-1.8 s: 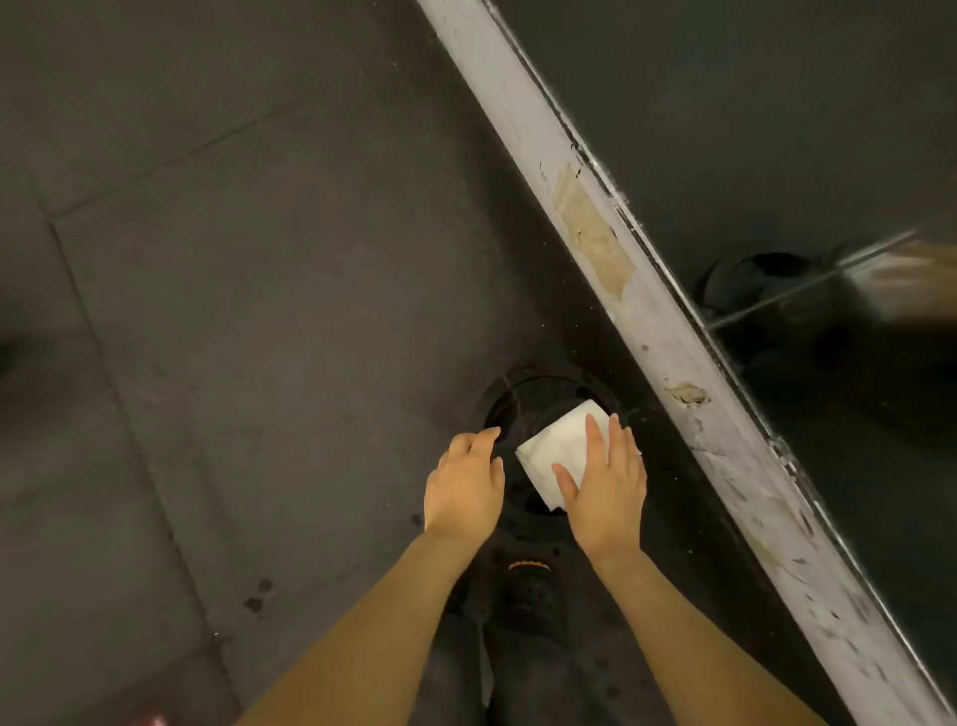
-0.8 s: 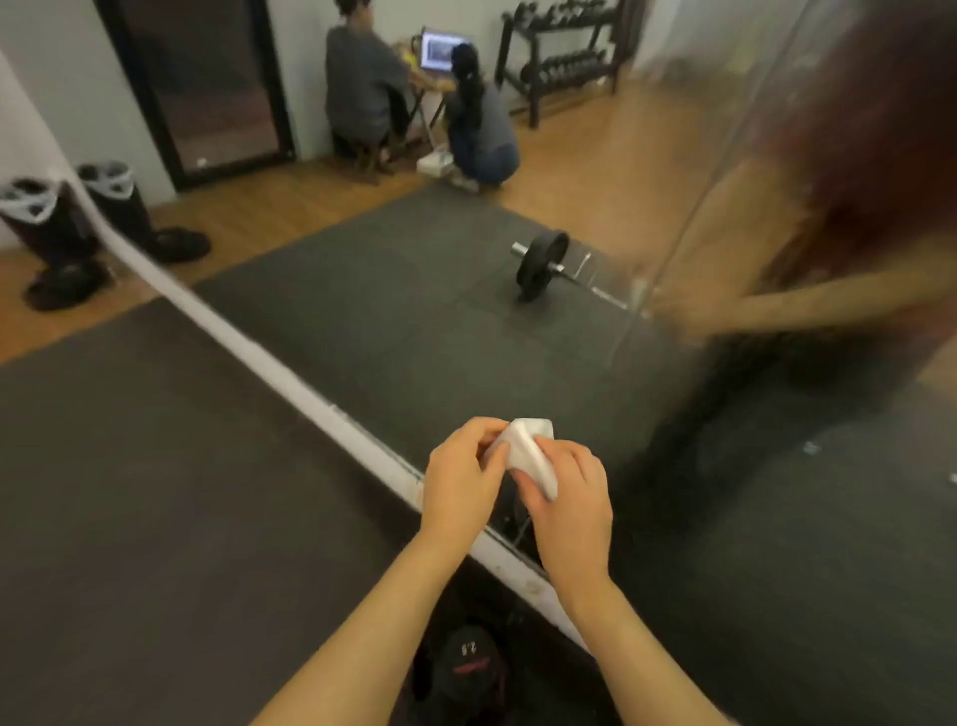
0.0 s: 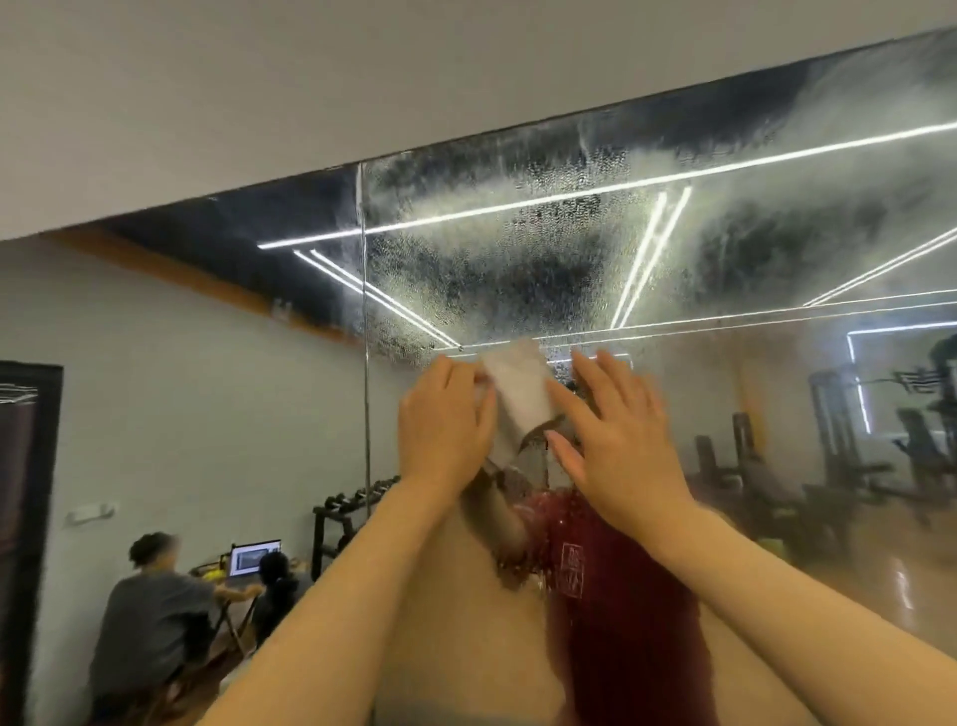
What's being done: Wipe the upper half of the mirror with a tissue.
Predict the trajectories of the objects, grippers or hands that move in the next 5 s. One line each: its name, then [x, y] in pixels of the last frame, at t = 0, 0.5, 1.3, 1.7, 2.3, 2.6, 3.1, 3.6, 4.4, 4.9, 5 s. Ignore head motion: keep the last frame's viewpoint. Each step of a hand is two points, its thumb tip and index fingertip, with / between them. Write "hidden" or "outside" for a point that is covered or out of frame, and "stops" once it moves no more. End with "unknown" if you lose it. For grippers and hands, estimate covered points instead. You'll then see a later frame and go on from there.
folded white tissue: [508, 389] [512, 380] [468, 308] [433, 219] [412, 213] [378, 206] [379, 196] [376, 196] [418, 297] [382, 345] [382, 340]
left hand: [489, 385]/[479, 378] [495, 405]/[507, 371] [495, 313]/[491, 267] [460, 205]/[444, 169] [439, 204]/[433, 169] [406, 192]/[395, 154] [405, 181]/[391, 143] [397, 183]/[384, 143] [445, 300]/[452, 256] [412, 343]/[404, 298] [407, 338]/[398, 295]
right hand: [556, 429]/[558, 381] [556, 412]/[556, 365] [533, 273]/[535, 224] [535, 279]/[536, 230] stops

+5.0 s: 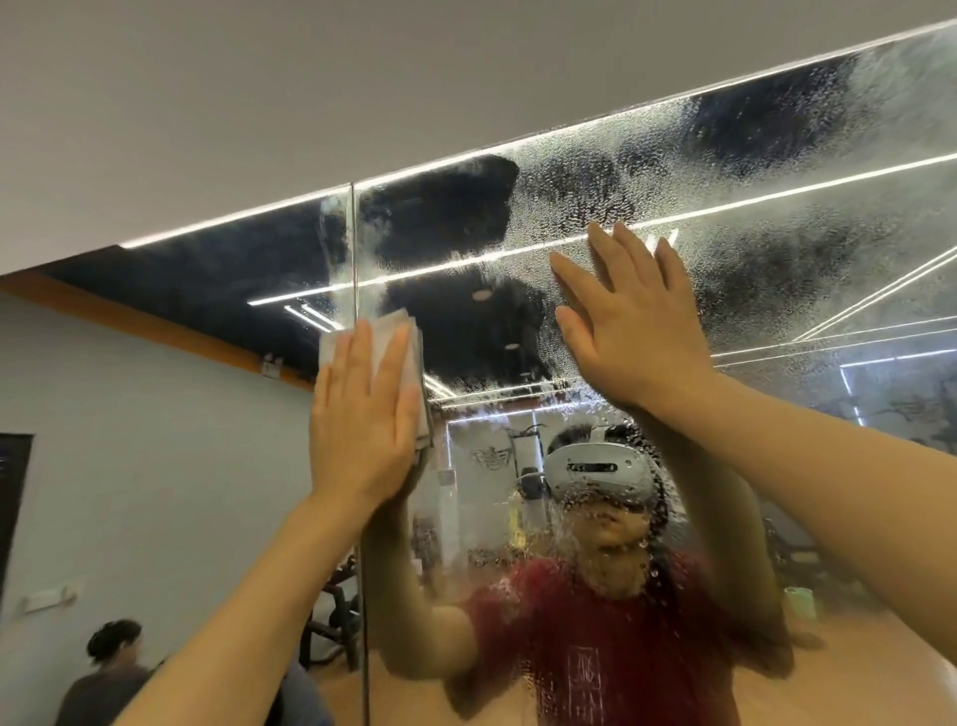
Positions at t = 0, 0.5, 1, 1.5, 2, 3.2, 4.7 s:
folded white tissue: [375, 385] [391, 364] [395, 297] [422, 367] [477, 518] [479, 291] [492, 370]
left hand: [407, 381]/[395, 330] [424, 364]/[412, 310] [431, 294]/[416, 245] [459, 368]/[457, 311] [519, 552]/[523, 478] [520, 295]/[510, 240] [533, 375]/[517, 317]
right hand: [564, 305]/[559, 250] [564, 306]/[560, 251] [564, 303]/[561, 247] [563, 303]/[559, 248] [564, 304]/[559, 249] [678, 281]/[684, 226] [679, 285]/[688, 222]

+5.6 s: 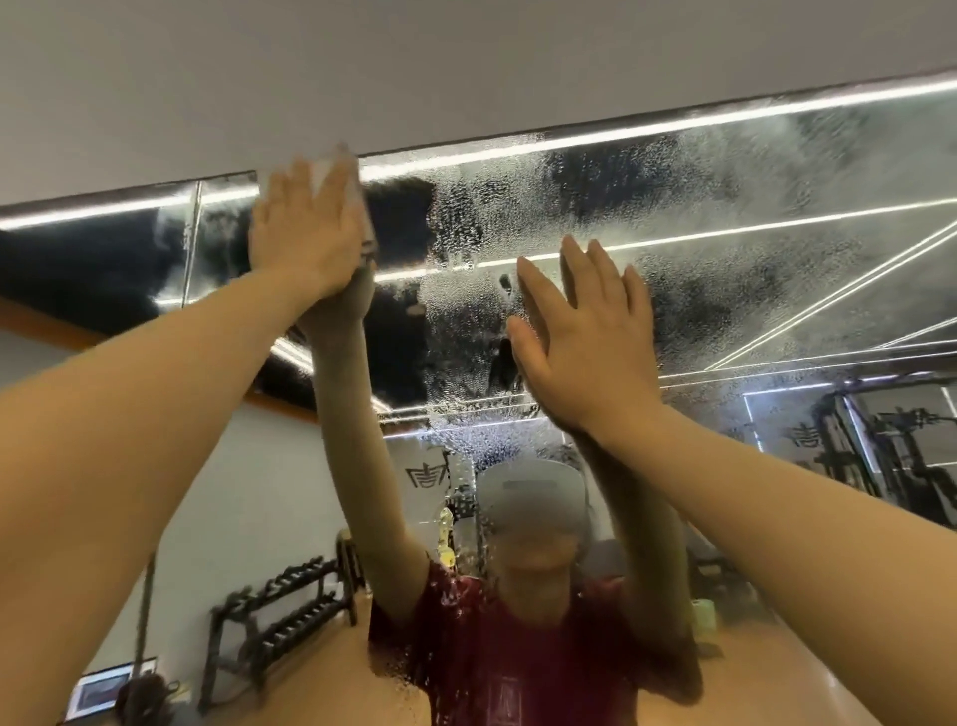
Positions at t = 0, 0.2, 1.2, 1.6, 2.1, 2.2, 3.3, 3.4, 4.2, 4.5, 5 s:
folded white tissue: [316, 214] [337, 195] [433, 201] [433, 329] [426, 293] [417, 363] [415, 358] [366, 349] [454, 417] [328, 431] [328, 515]
left hand: [350, 194]/[339, 157] [374, 176]/[354, 131] [471, 191]/[471, 145] [470, 349]/[478, 290] [465, 301]/[471, 248] [459, 382]/[467, 323] [459, 372]/[461, 311] [408, 358]/[404, 301] [502, 421]/[488, 356] [370, 426]/[343, 375] [372, 512]/[337, 448]
right hand: [515, 312]/[527, 250] [513, 314]/[525, 252] [514, 312]/[527, 252] [515, 313]/[529, 251] [524, 309]/[530, 253] [524, 308]/[530, 253] [564, 326]/[572, 270] [581, 353]/[587, 292] [621, 373]/[624, 309] stops

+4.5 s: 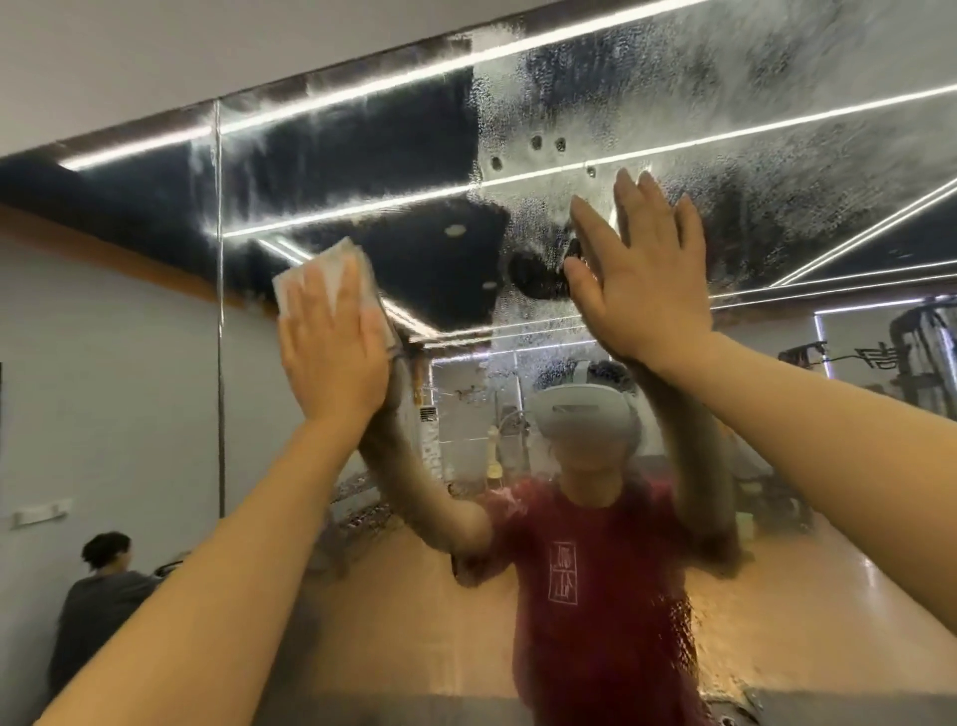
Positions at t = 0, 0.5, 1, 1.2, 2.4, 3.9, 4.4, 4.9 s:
folded white tissue: [335, 311] [337, 372] [398, 369] [406, 285] [471, 307] [549, 433] [553, 448] [538, 348]
left hand: [366, 305]/[345, 267] [369, 369]/[343, 324] [435, 378]/[422, 322] [443, 288]/[426, 239] [513, 316]/[501, 259] [582, 438]/[559, 375] [584, 448]/[560, 387] [571, 352]/[549, 297]
right hand: [573, 255]/[586, 194] [572, 256]/[584, 191] [575, 257]/[585, 193] [574, 255]/[585, 193] [672, 245]/[678, 187] [789, 225]/[796, 163] stops

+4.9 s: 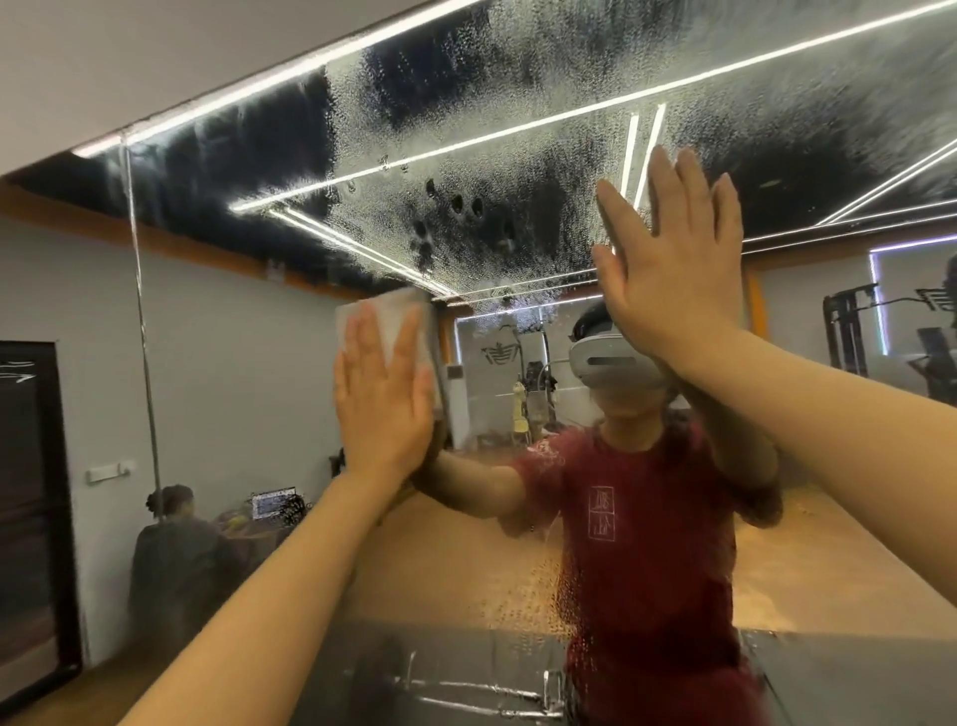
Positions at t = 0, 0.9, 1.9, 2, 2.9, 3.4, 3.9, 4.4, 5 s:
folded white tissue: [389, 359] [421, 331] [417, 235] [367, 218] [457, 294] [472, 261] [402, 229] [373, 138] [339, 105]
left hand: [418, 361]/[402, 310] [450, 336]/[441, 279] [449, 237]/[441, 181] [395, 215]/[376, 165] [492, 312]/[495, 251] [512, 272]/[516, 210] [434, 229]/[425, 176] [406, 132]/[395, 78] [371, 85]/[352, 33]
right hand: [602, 242]/[612, 177] [602, 239]/[612, 176] [602, 238]/[612, 175] [600, 239]/[612, 176] [601, 241]/[613, 177] [602, 241]/[615, 176] [603, 169]/[614, 106] [587, 150]/[597, 83] [587, 151]/[600, 83]

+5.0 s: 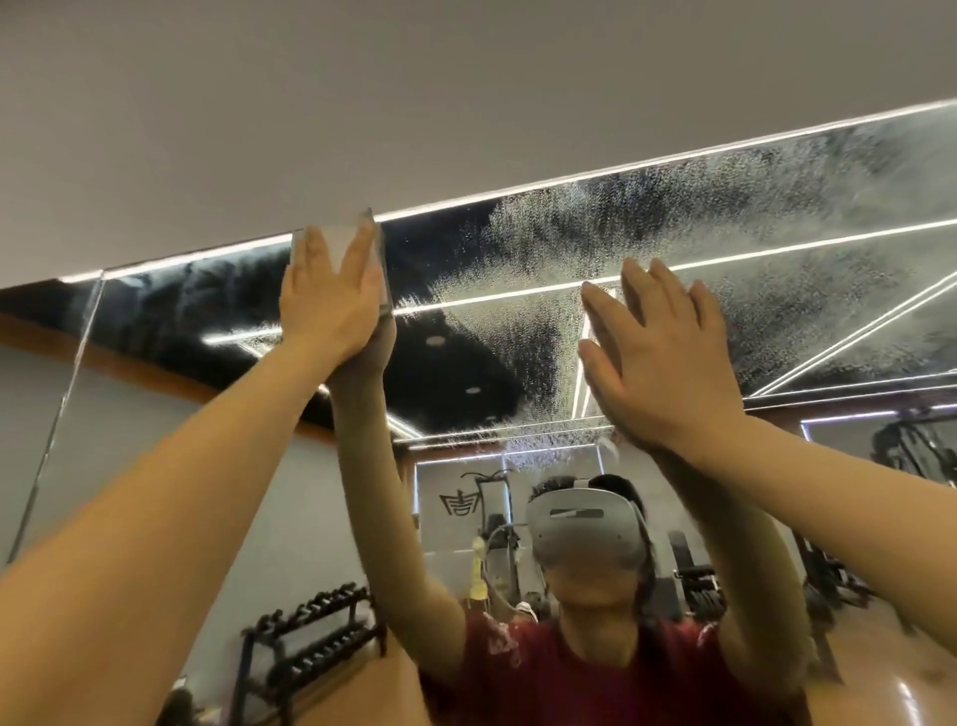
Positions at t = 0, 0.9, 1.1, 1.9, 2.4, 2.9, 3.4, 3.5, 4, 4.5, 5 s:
folded white tissue: [338, 274] [384, 381] [393, 282] [429, 258] [438, 341] [466, 381] [456, 255] [462, 290] [475, 265] [497, 431] [497, 247]
left hand: [373, 261]/[362, 219] [418, 388]/[415, 336] [424, 272]/[417, 232] [465, 249]/[456, 205] [473, 339]/[468, 288] [505, 389]/[506, 334] [494, 250]/[490, 206] [500, 288]/[499, 242] [510, 258]/[505, 213] [532, 458]/[547, 395] [539, 243]/[539, 203]
right hand: [585, 340]/[592, 282] [587, 339]/[592, 279] [587, 339]/[592, 280] [587, 338]/[592, 281] [587, 338]/[592, 280] [586, 339]/[593, 279] [588, 338]/[593, 280] [588, 338]/[593, 281] [586, 338]/[593, 281] [674, 327]/[677, 278] [679, 331]/[682, 277]

